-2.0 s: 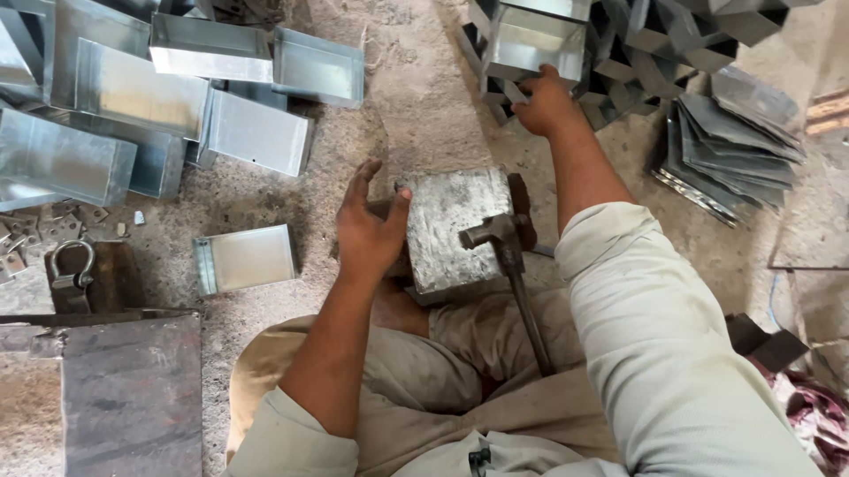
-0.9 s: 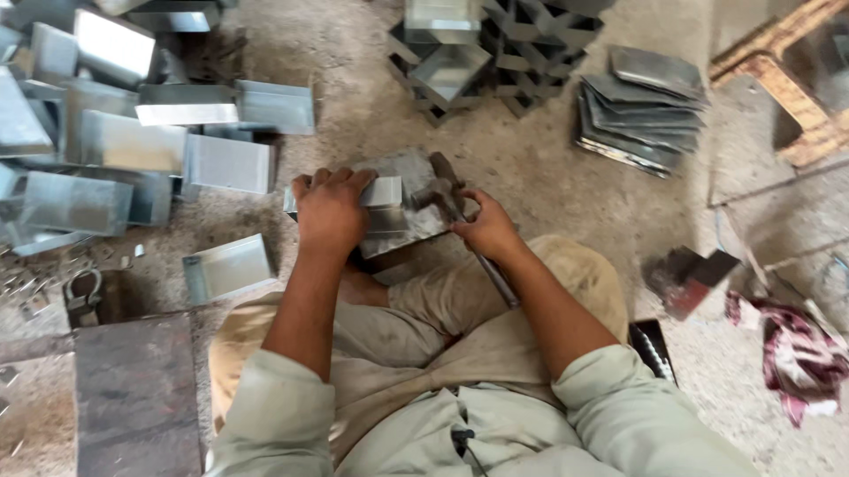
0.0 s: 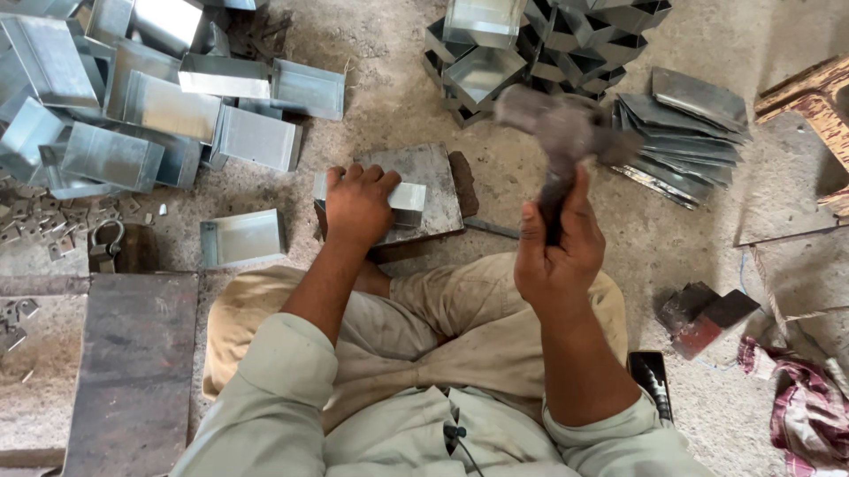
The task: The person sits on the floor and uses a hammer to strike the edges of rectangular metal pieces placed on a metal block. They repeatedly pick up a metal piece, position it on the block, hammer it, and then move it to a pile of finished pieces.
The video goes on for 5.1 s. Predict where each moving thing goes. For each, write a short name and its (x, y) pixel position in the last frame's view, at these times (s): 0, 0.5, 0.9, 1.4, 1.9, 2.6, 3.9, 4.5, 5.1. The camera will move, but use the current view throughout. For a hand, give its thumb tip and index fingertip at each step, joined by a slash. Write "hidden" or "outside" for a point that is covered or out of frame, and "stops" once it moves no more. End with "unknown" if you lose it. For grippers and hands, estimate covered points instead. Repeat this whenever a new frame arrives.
ball-peen hammer: (557, 179) (473, 214) (473, 215) (445, 199) (451, 228) (726, 287) (478, 247) (486, 249) (497, 239)
rectangular sheet-metal tray: (378, 204) (379, 212) (382, 209) (378, 211) (377, 193) (396, 177) (393, 177) (377, 202) (379, 203)
left hand: (382, 197)/(392, 187) (378, 197)/(388, 184) (399, 202)/(375, 165) (396, 202)/(365, 166) (394, 189)/(365, 162) (422, 225)/(360, 148) (409, 226)/(354, 156) (407, 213)/(368, 165) (366, 196)/(379, 180)
right hand: (523, 211)/(562, 171) (470, 230)/(475, 195) (472, 229)/(478, 201) (443, 209)/(451, 176) (458, 245)/(460, 213) outside (469, 225)/(465, 224) (478, 223)/(484, 229) (481, 222)/(487, 215)

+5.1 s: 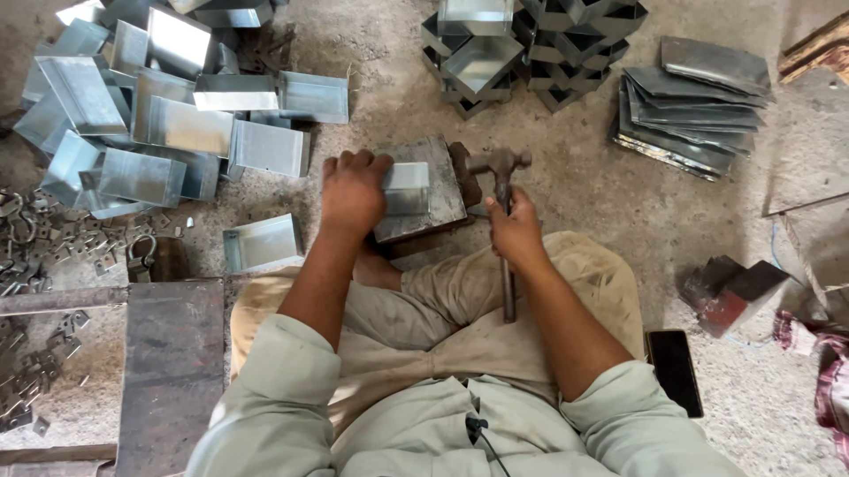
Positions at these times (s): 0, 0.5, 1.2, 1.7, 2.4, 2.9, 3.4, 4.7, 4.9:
ball-peen hammer: (504, 215) (541, 176) (481, 181) (480, 198) (467, 166) (524, 155) (456, 198) (468, 203) (506, 200)
rectangular sheet-metal tray: (387, 188) (390, 191) (392, 191) (394, 194) (397, 195) (392, 213) (380, 214) (407, 165) (397, 198)
left hand: (375, 182)/(386, 166) (387, 186)/(396, 174) (388, 186)/(394, 177) (406, 203)/(384, 157) (407, 237)/(388, 162) (400, 230)/(369, 163) (386, 203)/(367, 173) (425, 215)/(375, 144) (398, 216)/(368, 152)
right hand: (488, 200)/(495, 194) (509, 169)/(517, 174) (472, 198)/(489, 164) (467, 203)/(476, 188) (455, 179)/(469, 156) (524, 158)/(525, 160) (481, 194)/(479, 190) (482, 206)/(475, 211) (511, 202)/(500, 207)

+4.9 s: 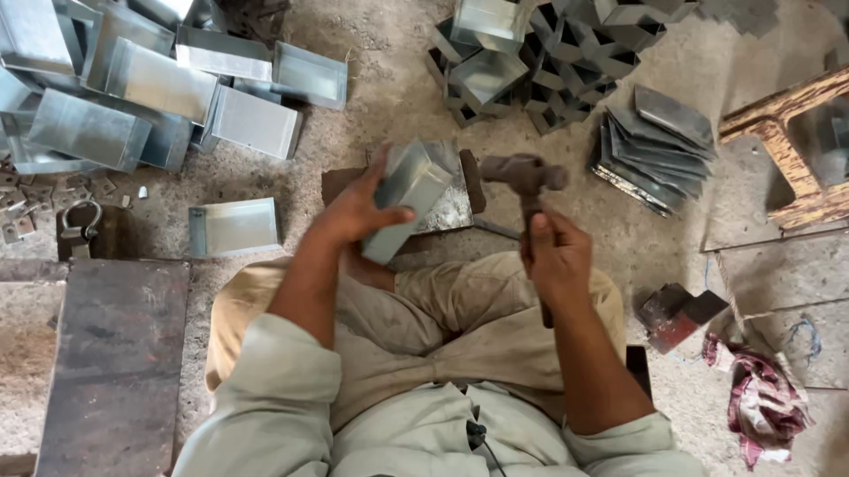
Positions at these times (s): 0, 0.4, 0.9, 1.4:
ball-peen hammer: (533, 215) (477, 197) (468, 219) (465, 223)
rectangular sheet-metal tray: (405, 201) (371, 221) (358, 223) (55, 10)
left hand: (409, 219)/(378, 152) (374, 203)/(370, 201) (361, 247)/(345, 172) (253, 106)/(207, 79)
right hand: (542, 216)/(523, 221) (482, 208)/(479, 203) (461, 232)/(472, 202) (455, 227)/(464, 206)

